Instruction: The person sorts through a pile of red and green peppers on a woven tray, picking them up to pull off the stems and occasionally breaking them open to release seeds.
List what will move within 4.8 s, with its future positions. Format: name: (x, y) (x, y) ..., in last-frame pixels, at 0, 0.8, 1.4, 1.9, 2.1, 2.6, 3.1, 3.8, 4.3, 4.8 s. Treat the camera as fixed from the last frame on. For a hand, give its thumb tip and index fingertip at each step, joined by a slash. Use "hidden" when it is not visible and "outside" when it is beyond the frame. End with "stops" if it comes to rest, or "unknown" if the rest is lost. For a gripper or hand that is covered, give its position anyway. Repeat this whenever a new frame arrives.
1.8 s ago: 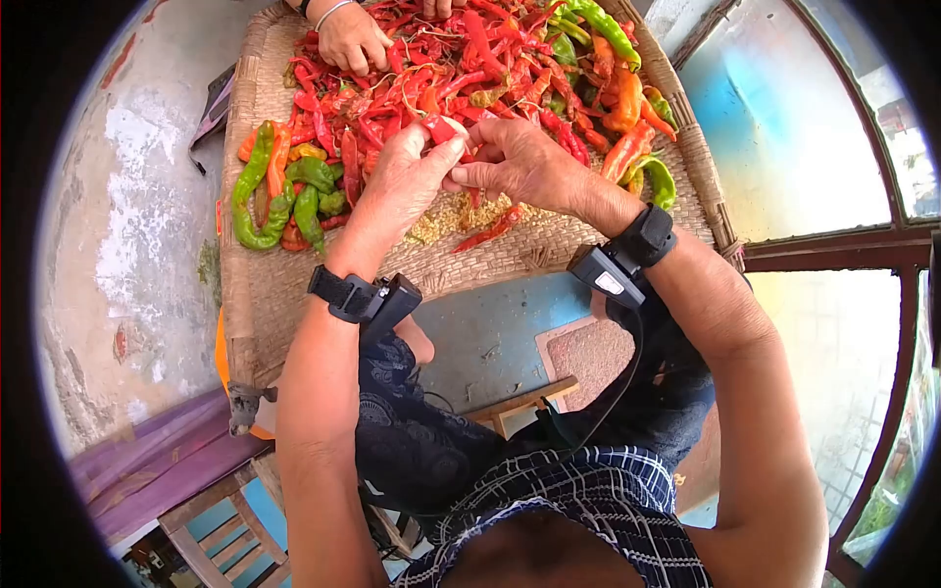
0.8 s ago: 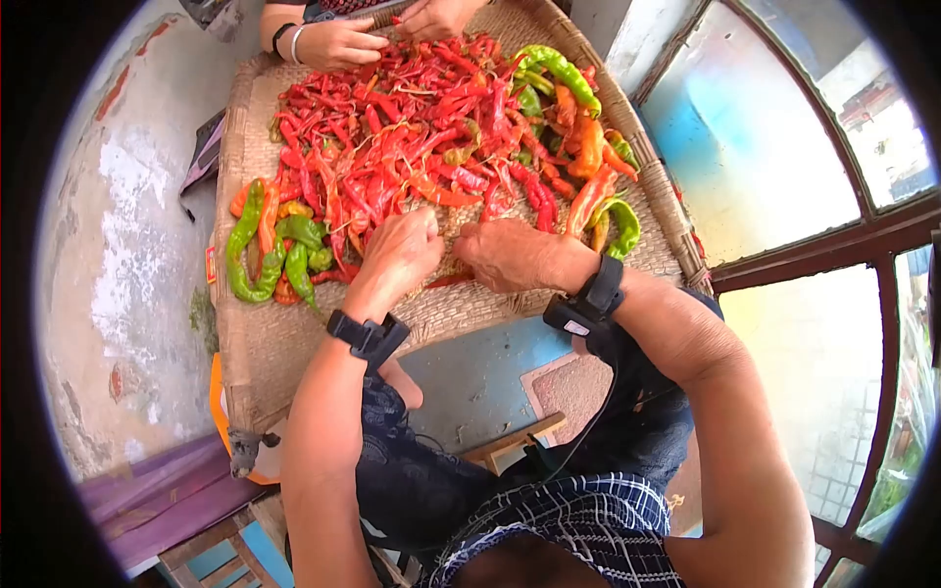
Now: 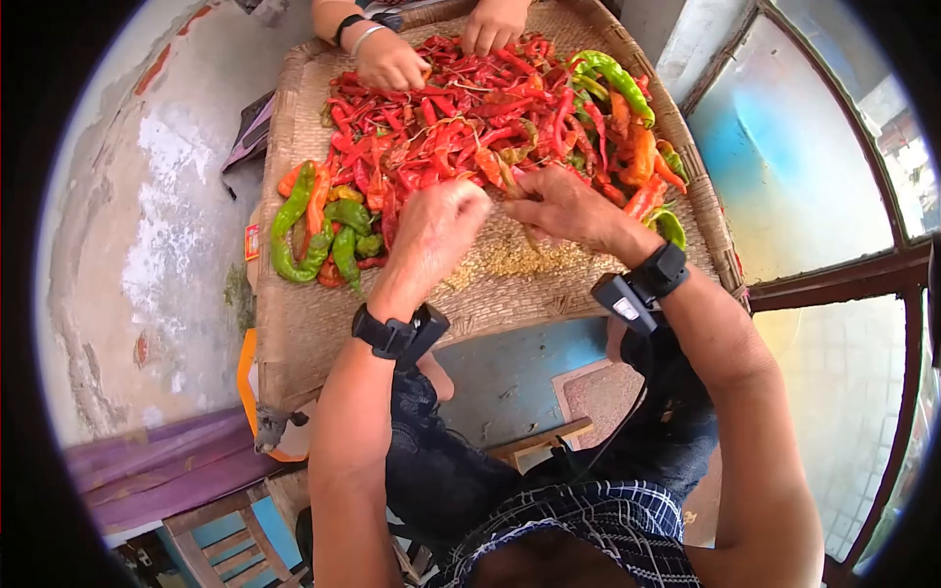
small red pepper: hidden hidden (446, 160) (423, 152) (425, 155) (436, 160) (419, 150) (430, 156) (443, 171) (398, 107)
long yellowish-brown pepper: hidden hidden hidden hidden hidden hidden hidden (489, 128) (514, 95) (514, 95)
left hand: (478, 201)/(476, 194) (498, 228)/(496, 196) (435, 167)/(444, 153) (437, 158)/(445, 158) (435, 162)/(444, 167) (450, 168)/(455, 164) (434, 162)/(442, 158) (443, 161)/(450, 167) (458, 185)/(463, 188) (415, 138)/(414, 141)
right hand: (507, 211)/(525, 221) (521, 202)/(513, 180) (552, 175)/(551, 172) (535, 182)/(529, 174) (538, 200)/(529, 191) (531, 201)/(521, 184) (534, 153)/(540, 150) (524, 157)/(524, 149) (521, 120)/(520, 85) (516, 234)/(526, 224)

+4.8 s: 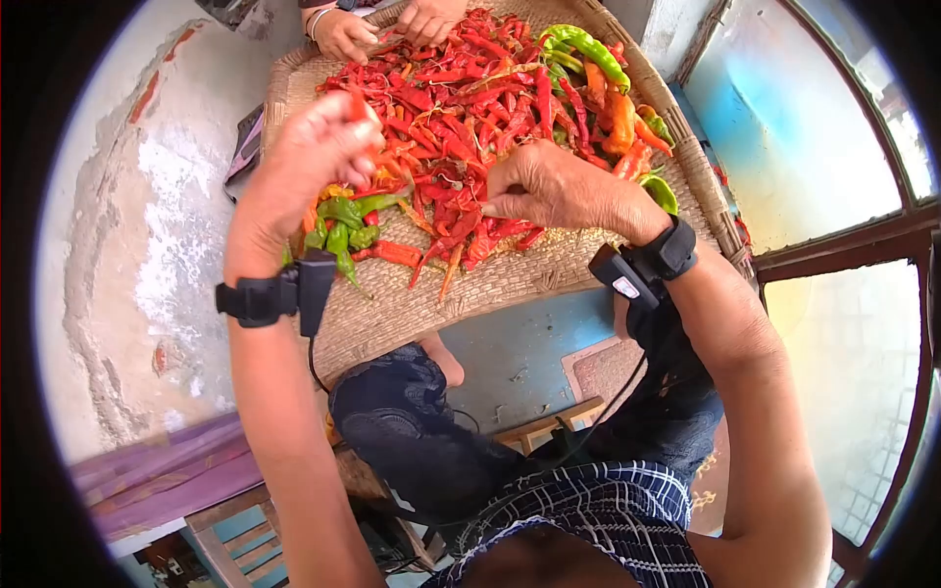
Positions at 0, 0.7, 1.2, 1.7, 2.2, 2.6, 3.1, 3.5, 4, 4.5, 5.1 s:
left hand: (375, 133)/(378, 135) (473, 146)/(474, 136) (440, 170)/(441, 161) (380, 158)/(378, 133) (357, 136)/(355, 123) (406, 218)/(418, 200) (362, 125)/(350, 105) (441, 251)/(431, 245) (394, 124)/(383, 111) (499, 216)/(515, 177) (458, 172)/(466, 134)
right hand: (489, 212)/(501, 203) (529, 127)/(515, 101) (513, 154)/(511, 145) (505, 165)/(502, 156) (504, 177)/(501, 164) (506, 191)/(503, 181) (520, 185)/(515, 175) (522, 187)/(519, 176) (547, 191)/(547, 187) (561, 195)/(560, 188) (556, 190)/(547, 179)

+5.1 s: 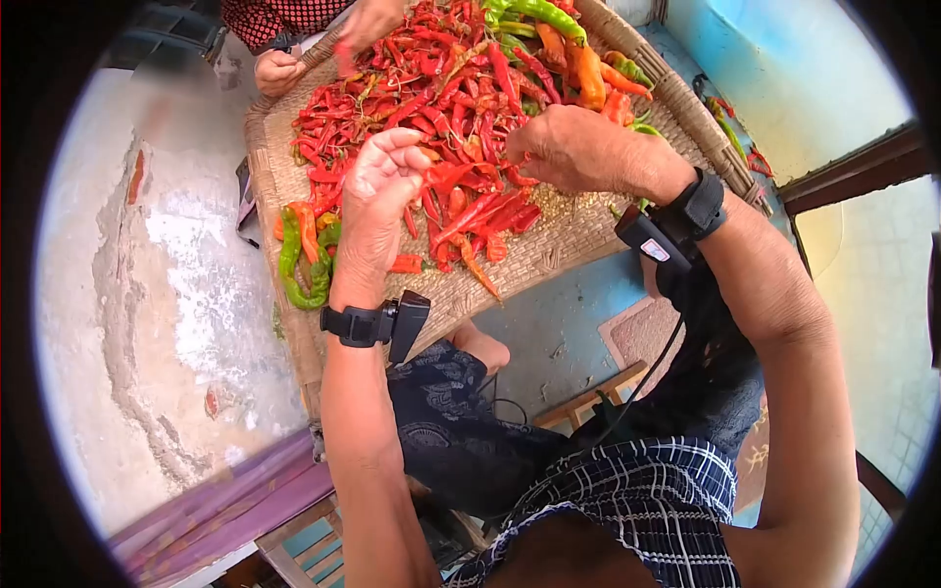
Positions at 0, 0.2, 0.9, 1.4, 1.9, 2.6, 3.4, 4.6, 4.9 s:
thin orange pepper: (478, 269) (478, 269) (478, 269) (478, 269) (478, 269) (478, 269) hidden (472, 154) (485, 162)
left hand: (421, 178)/(418, 138) (322, 134)/(305, 124) (340, 142)/(333, 140) (471, 193)/(466, 185) (408, 166)/(407, 167) (470, 200)/(464, 202) (448, 151)/(440, 139) (458, 154)/(459, 146) (461, 161)/(460, 155)
right hand: (531, 167)/(520, 157) (524, 178)/(519, 166) (530, 180)/(523, 164) (525, 177)/(530, 161) (533, 185)/(538, 181) (545, 185)/(561, 171) (540, 206)/(548, 205) stops

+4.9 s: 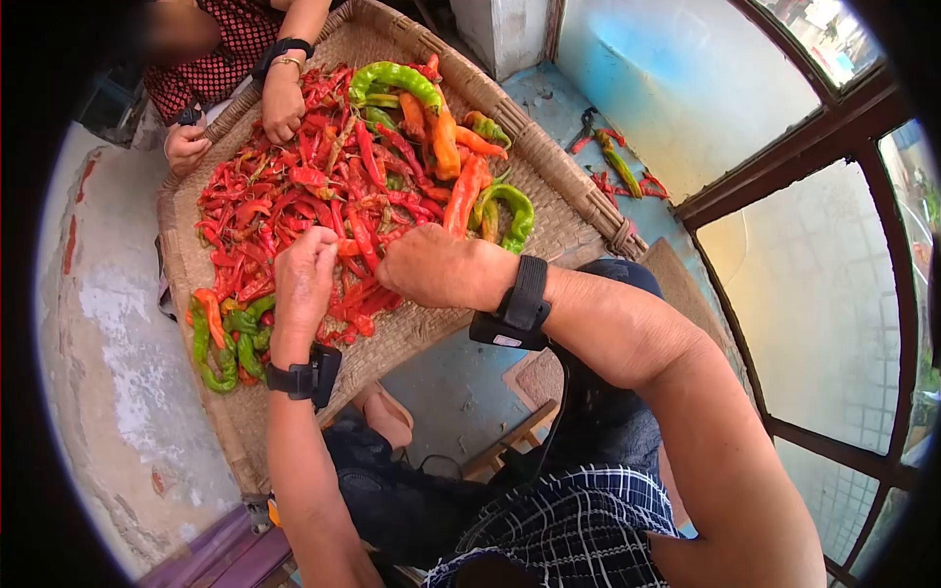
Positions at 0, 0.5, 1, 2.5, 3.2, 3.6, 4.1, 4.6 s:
smooth long red pepper: hidden hidden hidden hidden (294, 263) (293, 271) (270, 243) (237, 235)
dark green pepper: (379, 119) (379, 119) (379, 119) (381, 128) (382, 146) stops
left hand: (331, 245)/(330, 239) (353, 246)/(349, 239) (238, 216)/(235, 202) (394, 185)/(384, 155) (280, 253)/(281, 232) (278, 251)/(283, 226) (258, 238)/(257, 214) (218, 225)/(207, 207)
right hand: (408, 282)/(410, 274) (403, 281)/(407, 274) (409, 279)/(411, 274) (402, 300)/(404, 296) (402, 289)/(402, 287) stops

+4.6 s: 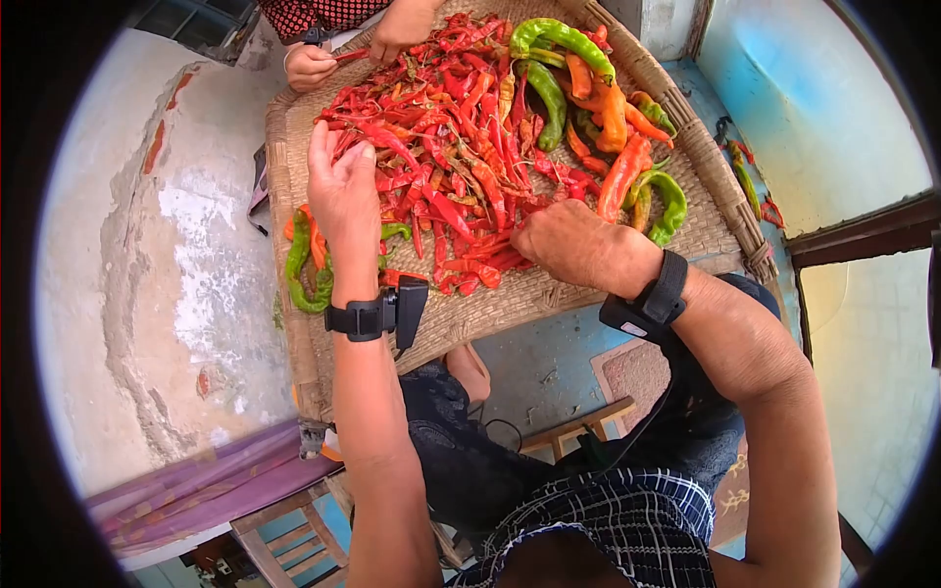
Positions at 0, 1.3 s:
left hand: (355, 139)/(343, 118) (501, 167)/(496, 151)

